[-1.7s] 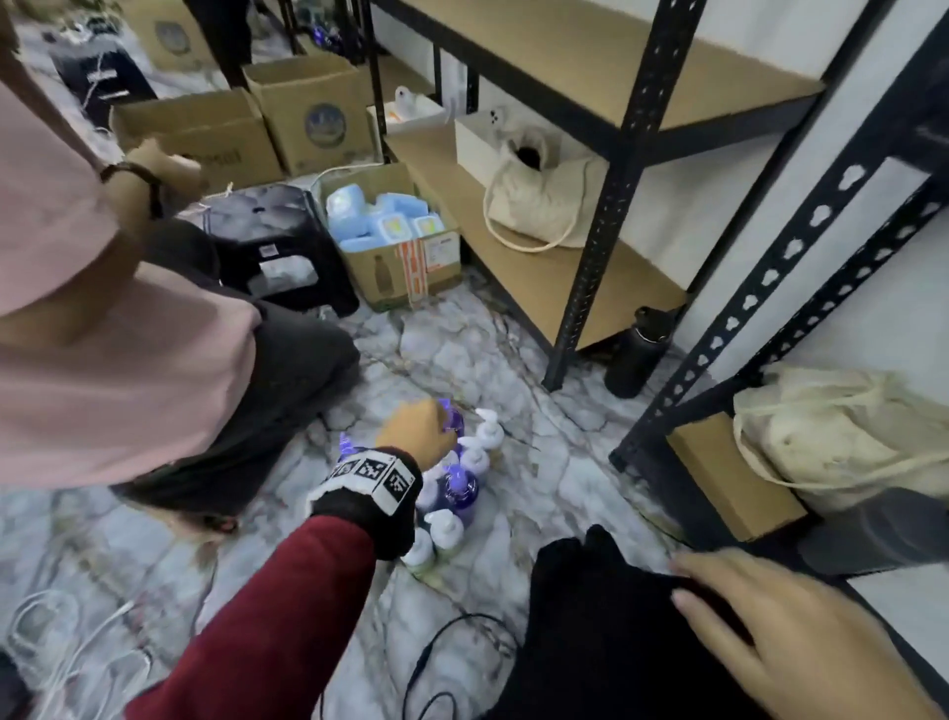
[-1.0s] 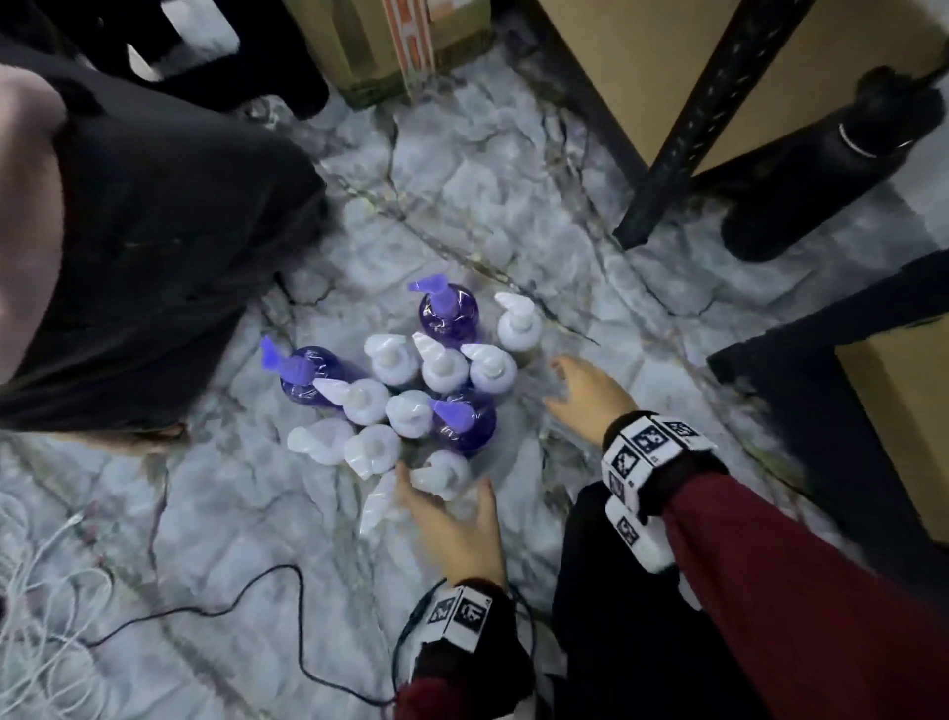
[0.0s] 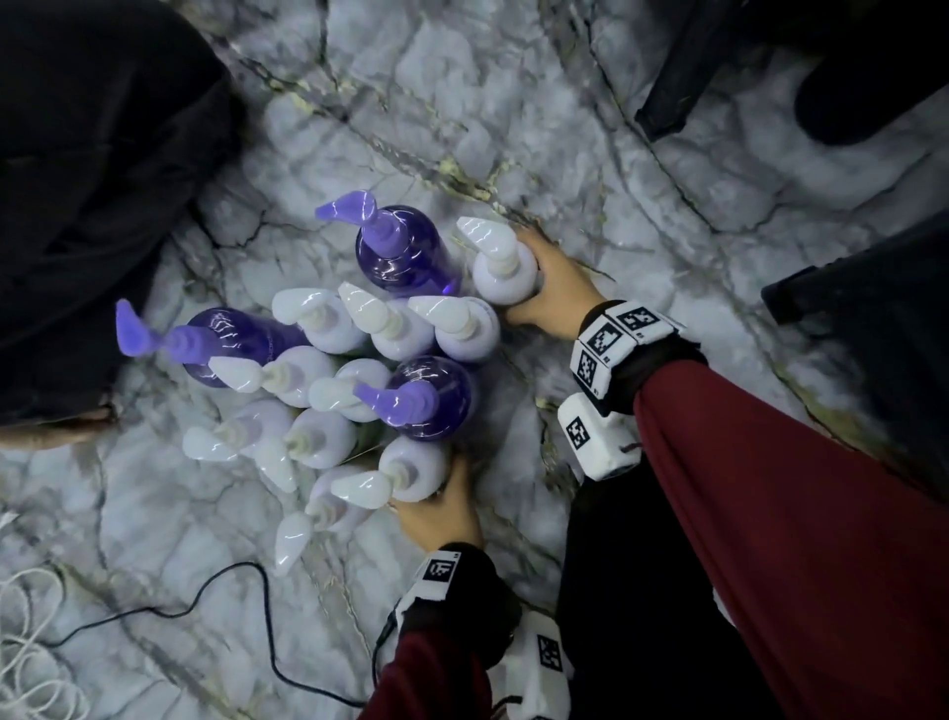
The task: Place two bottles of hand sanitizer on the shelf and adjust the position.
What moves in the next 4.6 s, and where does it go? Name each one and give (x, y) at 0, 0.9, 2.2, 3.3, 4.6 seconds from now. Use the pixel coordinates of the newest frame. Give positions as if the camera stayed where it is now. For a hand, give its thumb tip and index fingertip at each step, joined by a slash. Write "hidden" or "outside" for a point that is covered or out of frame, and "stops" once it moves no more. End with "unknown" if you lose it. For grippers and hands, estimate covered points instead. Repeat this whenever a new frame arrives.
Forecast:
white pump bottle with green label: (415, 469) (277, 451) hidden hidden hidden
white pump bottle with orange label: (506, 276) (762, 220) hidden hidden hidden
left hand: (469, 445)/(421, 444) (408, 448)/(169, 372) unknown
right hand: (488, 318)/(490, 247) (692, 183)/outside unknown

